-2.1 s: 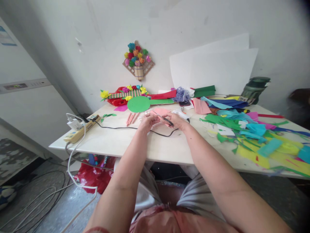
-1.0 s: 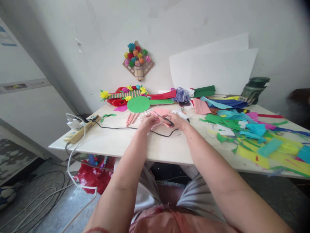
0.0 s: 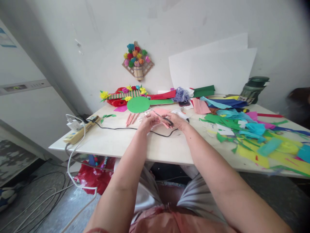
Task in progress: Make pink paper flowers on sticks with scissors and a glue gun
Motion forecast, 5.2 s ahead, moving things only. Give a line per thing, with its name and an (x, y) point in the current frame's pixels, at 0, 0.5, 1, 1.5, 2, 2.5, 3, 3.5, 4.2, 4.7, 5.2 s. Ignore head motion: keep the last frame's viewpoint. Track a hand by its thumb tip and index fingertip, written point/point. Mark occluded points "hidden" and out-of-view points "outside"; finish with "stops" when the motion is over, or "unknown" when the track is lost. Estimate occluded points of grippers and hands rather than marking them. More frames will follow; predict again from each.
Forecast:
black-handled scissors: (165, 119) (165, 119) (165, 119) (165, 117) (162, 120) (159, 125) stops
folded pink paper strip: (160, 120) (161, 121) (160, 121) (154, 116) (150, 116) (151, 117) (157, 114) (159, 114) (158, 115) (158, 115) (152, 112)
left hand: (157, 117)/(156, 118) (159, 118)/(156, 119) (157, 118)/(155, 118) (149, 113)/(148, 113) (147, 114)/(146, 114) (149, 116)/(146, 115) (154, 113)/(152, 113) (152, 110)/(153, 112) (151, 109)/(152, 113) (154, 111)/(154, 114) (154, 111)/(156, 113)
right hand: (160, 119)/(160, 119) (160, 119)/(160, 119) (160, 119)/(161, 118) (162, 120)/(162, 119) (164, 122)/(163, 122) (162, 123)/(160, 121) (162, 115)/(161, 117) (164, 114)/(163, 113) (159, 117)/(157, 118) (158, 116)/(158, 120) (157, 117)/(157, 120)

